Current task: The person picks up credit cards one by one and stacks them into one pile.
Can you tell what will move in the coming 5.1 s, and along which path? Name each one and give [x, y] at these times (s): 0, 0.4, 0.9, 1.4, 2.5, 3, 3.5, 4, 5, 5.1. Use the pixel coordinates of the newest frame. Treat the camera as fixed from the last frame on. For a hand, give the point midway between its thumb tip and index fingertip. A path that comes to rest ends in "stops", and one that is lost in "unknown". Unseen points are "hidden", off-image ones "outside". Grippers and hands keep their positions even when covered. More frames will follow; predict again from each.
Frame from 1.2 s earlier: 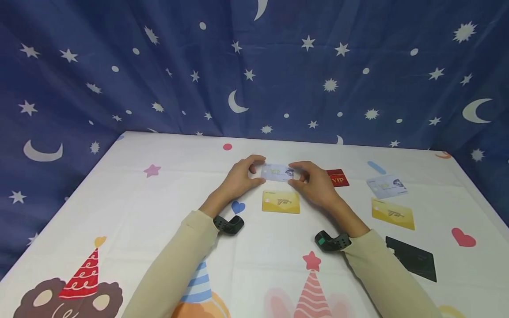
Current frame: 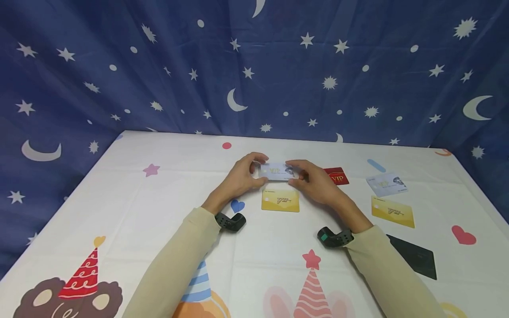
pale blue VIP card: [277, 171] [278, 171] [278, 169] [282, 171] [280, 192] [280, 195] [280, 197] stops
left hand: [266, 170] [266, 169] [265, 168] [267, 169] [264, 189] [265, 195] stops
right hand: [288, 173] [289, 172] [291, 170] [294, 172] [293, 193] [292, 196] [292, 199] [291, 201] stops

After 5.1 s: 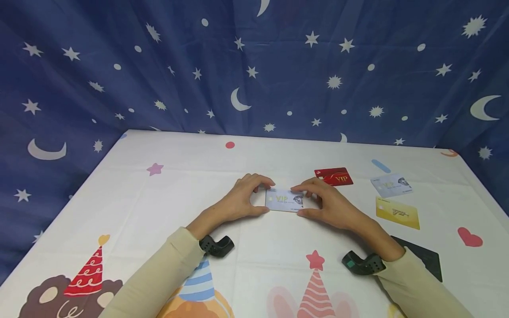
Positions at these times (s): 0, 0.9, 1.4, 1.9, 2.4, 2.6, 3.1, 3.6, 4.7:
left hand: [270, 197] [270, 197] [270, 197] [270, 198] [270, 197] [270, 197] [278, 187] [312, 179] [321, 175]
right hand: [294, 203] [294, 203] [294, 204] [294, 203] [294, 204] [294, 203] [307, 187] [335, 171] [342, 173]

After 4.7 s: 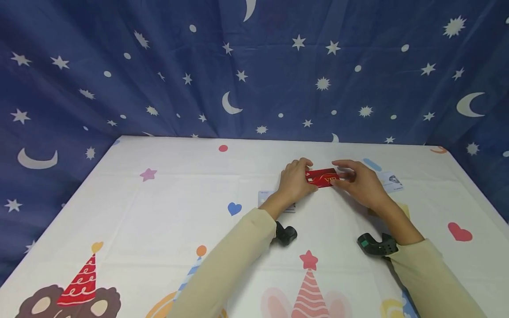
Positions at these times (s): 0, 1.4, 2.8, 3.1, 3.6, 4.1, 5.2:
red VIP card: [324, 178] [323, 175] [322, 170] [320, 169] [309, 171] [299, 176] [279, 198]
left hand: [313, 175] [317, 177] [310, 171] [304, 169] [292, 168] [281, 174] [264, 197]
right hand: [333, 173] [330, 171] [338, 162] [329, 164] [321, 170] [313, 177] [287, 201]

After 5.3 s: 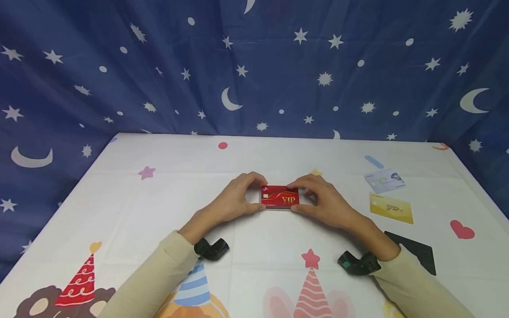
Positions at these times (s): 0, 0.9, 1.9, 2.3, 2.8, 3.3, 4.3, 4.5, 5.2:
left hand: [265, 196] [263, 198] [262, 197] [262, 196] [263, 197] [262, 196] [263, 196] [264, 195] [309, 184]
right hand: [289, 200] [289, 203] [289, 202] [289, 202] [290, 203] [290, 203] [289, 204] [290, 201] [340, 180]

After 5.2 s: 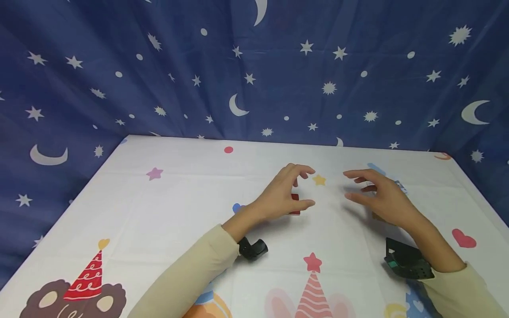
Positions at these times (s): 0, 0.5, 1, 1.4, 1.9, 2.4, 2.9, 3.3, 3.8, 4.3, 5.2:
pale blue VIP card: [391, 187] [391, 187] [391, 187] [386, 187] [385, 187] [381, 188] [380, 187] [379, 186] [380, 185] [380, 181] [368, 174]
left hand: [313, 187] [348, 193] [364, 196] [362, 200] [361, 199] [366, 192] [369, 188] [367, 184] [368, 183] [367, 177] [354, 170]
right hand: [343, 185] [374, 179] [389, 181] [392, 181] [391, 180] [391, 182] [391, 180] [390, 178] [392, 177] [396, 172] [385, 178]

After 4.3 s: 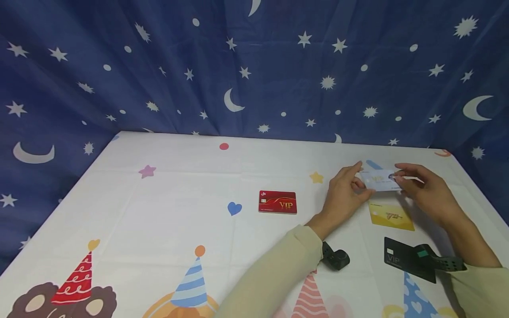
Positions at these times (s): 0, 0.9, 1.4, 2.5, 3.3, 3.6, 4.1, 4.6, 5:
pale blue VIP card: [379, 180] [368, 174] [352, 175] [309, 181] [283, 192] [279, 195] [278, 199] stops
left hand: [366, 176] [353, 169] [335, 168] [291, 175] [268, 186] [263, 189] [263, 195] stops
right hand: [396, 170] [384, 176] [369, 177] [325, 183] [298, 194] [293, 197] [290, 202] stops

